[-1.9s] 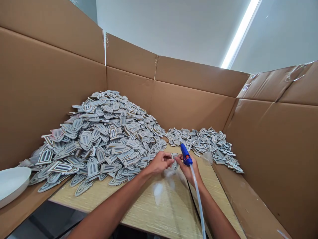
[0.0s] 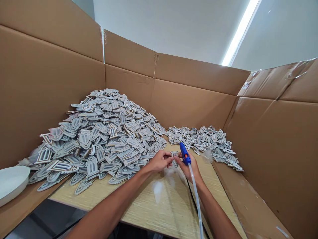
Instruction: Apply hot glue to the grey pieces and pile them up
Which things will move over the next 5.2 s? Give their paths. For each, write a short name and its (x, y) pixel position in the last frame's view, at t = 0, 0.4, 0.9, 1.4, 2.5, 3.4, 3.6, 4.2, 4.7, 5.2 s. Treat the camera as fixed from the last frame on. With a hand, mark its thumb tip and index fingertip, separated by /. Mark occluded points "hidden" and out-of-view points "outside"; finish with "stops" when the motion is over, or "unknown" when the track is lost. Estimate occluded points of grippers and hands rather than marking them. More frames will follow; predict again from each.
blue hot glue gun: (185, 154) (185, 154) (183, 155) (186, 154) (186, 154) (183, 154) (183, 154) (184, 153) (192, 152) (188, 153)
right hand: (175, 156)/(178, 156) (176, 156)/(178, 156) (175, 158)/(178, 157) (180, 155)/(181, 157) (179, 154)/(181, 156) (177, 159)/(180, 158) (178, 160)/(181, 157) (178, 159)/(180, 157) (181, 154)/(184, 154) (179, 154)/(182, 155)

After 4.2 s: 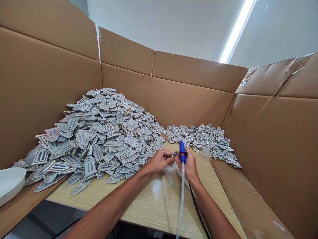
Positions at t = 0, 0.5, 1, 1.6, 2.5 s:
blue hot glue gun: (182, 151) (190, 150) (186, 151) (185, 152) (181, 153)

